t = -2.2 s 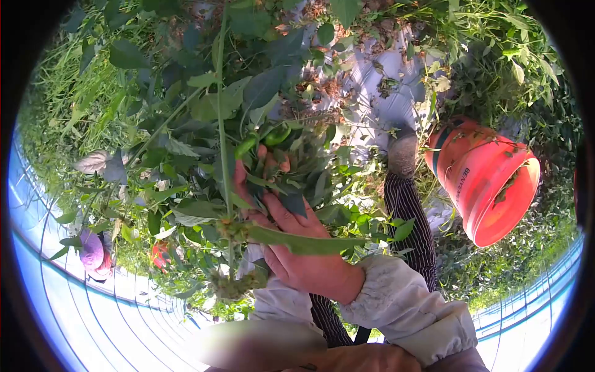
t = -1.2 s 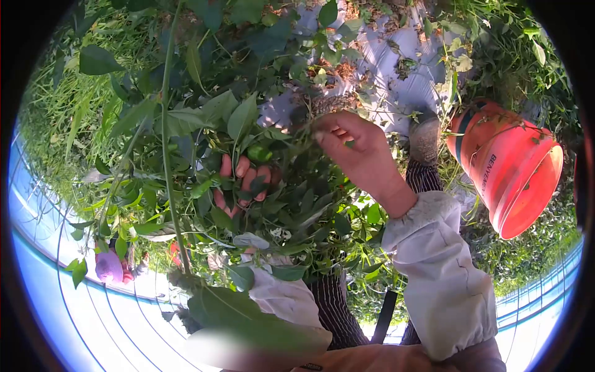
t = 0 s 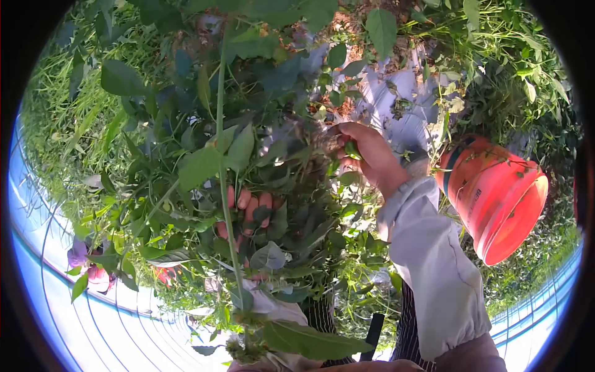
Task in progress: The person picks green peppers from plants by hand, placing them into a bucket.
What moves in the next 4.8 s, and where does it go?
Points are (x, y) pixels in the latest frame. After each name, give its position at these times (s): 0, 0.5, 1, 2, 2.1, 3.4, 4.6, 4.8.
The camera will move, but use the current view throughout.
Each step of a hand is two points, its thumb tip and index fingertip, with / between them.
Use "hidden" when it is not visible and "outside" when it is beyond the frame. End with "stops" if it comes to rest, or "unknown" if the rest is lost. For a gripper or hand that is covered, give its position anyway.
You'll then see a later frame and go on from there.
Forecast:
green pepper: (352, 150) hidden hidden (374, 182) (349, 195) (397, 215) hidden hidden
left hand: (225, 188)/(241, 205) (223, 190)/(237, 209) (225, 185)/(241, 206) (218, 192)/(232, 208) (223, 192)/(237, 209) (239, 200)/(255, 187) (229, 224)/(244, 222) (252, 195)/(269, 192)
right hand: (339, 128)/(333, 129) (310, 129)/(313, 116) (291, 158)/(283, 154) (358, 189)/(358, 186) (337, 207)/(335, 198) (389, 190)/(379, 196) (324, 227)/(319, 215) (342, 270)/(329, 261)

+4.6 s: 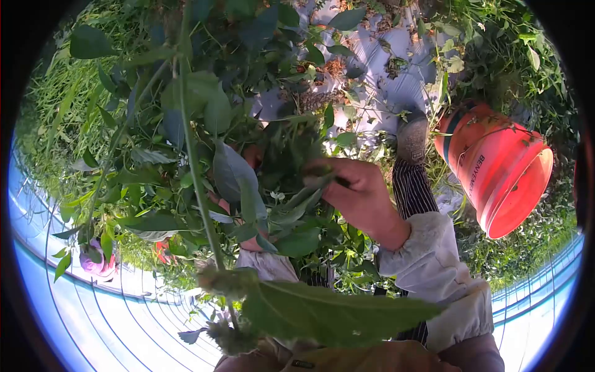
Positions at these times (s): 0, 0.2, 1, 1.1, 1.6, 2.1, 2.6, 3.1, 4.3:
left hand: (208, 189)/(224, 186) (230, 154)/(248, 150) (277, 143)/(287, 135) (275, 142)/(284, 134) (286, 131)/(279, 126) (308, 124)/(303, 113) (322, 186)/(305, 165) unknown
right hand: (310, 186)/(304, 173) (332, 235)/(317, 225) (547, 185)/(555, 173) (550, 130)/(549, 124) (513, 23)/(497, 15) (478, 2)/outside (444, 99)/(445, 91) (394, 171)/(399, 152) unknown

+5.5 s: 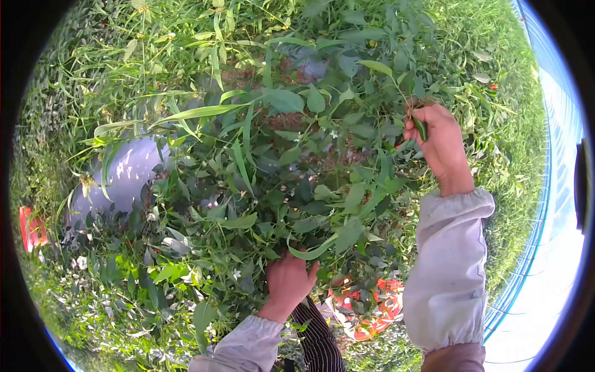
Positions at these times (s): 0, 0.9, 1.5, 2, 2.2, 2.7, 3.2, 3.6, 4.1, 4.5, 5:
handful of green peppers: (420, 127) hidden hidden (448, 113) (443, 102) (428, 77) hidden hidden hidden hidden hidden
left hand: (315, 265)/(304, 253) (314, 263)/(303, 248) (315, 263)/(305, 247) (315, 260)/(306, 246) (314, 259)/(306, 246) (315, 262)/(306, 243) (317, 263)/(308, 246) (327, 256)/(312, 242) (322, 256)/(316, 247) (321, 255)/(315, 241) (323, 256)/(310, 242)
right hand: (418, 107)/(408, 99) (341, 178)/(350, 160) (360, 123)/(361, 114) (450, 89)/(441, 86) (411, 71)/(406, 73) (431, 57)/(424, 64) (400, 111)/(401, 106) (327, 117)/(333, 106) (370, 96)/(365, 95) (366, 95)/(359, 95) (395, 133)/(389, 136)

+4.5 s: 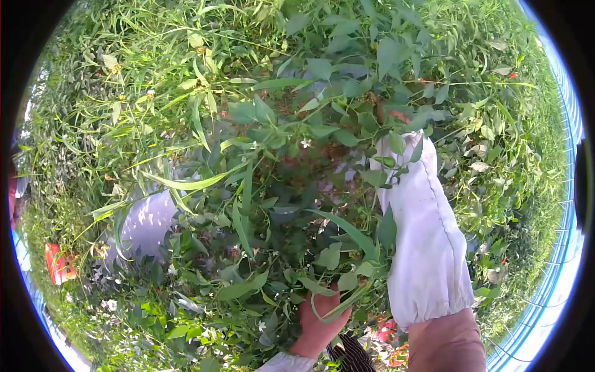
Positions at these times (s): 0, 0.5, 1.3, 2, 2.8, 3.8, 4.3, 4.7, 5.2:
handful of green peppers: hidden hidden hidden (472, 134) (313, 15) (426, 171) hidden hidden hidden
left hand: (347, 301)/(340, 288) (349, 302)/(336, 288) (351, 307)/(340, 287) (348, 311)/(335, 290) (341, 304)/(330, 290) (345, 333)/(334, 308) (423, 232)/(418, 221) (384, 265)/(376, 266) (363, 277)/(355, 275)
right hand: (382, 113)/(376, 114) (420, 150)/(414, 154) (413, 119)/(407, 124) (486, 107)/(464, 101) outside (448, 155)/(436, 159) (400, 240)/(397, 226) (383, 263)/(378, 256) (368, 278)/(373, 273)

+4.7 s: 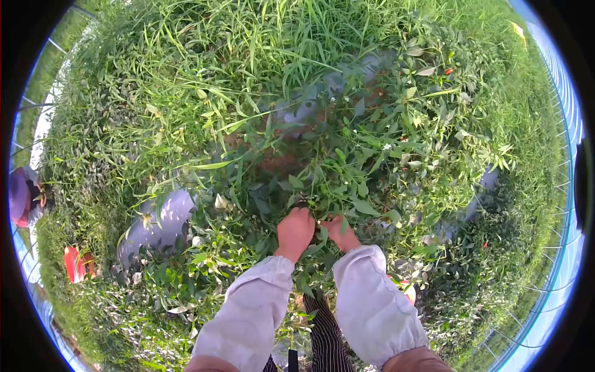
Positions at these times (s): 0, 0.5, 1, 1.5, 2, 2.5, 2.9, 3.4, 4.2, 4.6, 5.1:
handful of green peppers: hidden hidden hidden hidden (336, 368) hidden hidden hidden hidden hidden outside
left hand: (310, 217)/(306, 219) (296, 223)/(294, 224) (303, 205)/(303, 196) (349, 194)/(344, 194) (265, 368)/(254, 368) outside unknown
right hand: (319, 223)/(318, 220) (308, 231)/(313, 229) (296, 239)/(301, 239) (300, 232)/(299, 230) (314, 371)/(313, 360) unknown

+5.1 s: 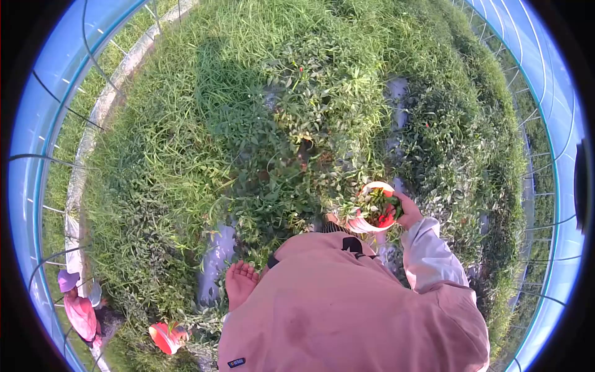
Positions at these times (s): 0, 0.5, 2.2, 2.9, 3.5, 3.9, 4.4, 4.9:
left hand: (234, 263)/(241, 263) (245, 241)/(252, 242) (348, 241)/(350, 243) (366, 230)/(353, 224) (359, 235)/(351, 227) stops
right hand: (393, 191)/(390, 194) (423, 207)/(425, 203) (430, 255)/(432, 257) (408, 234)/(405, 237) (394, 210)/(385, 211) (373, 230)/(365, 233) (360, 163)/(356, 164) (356, 187)/(357, 185)

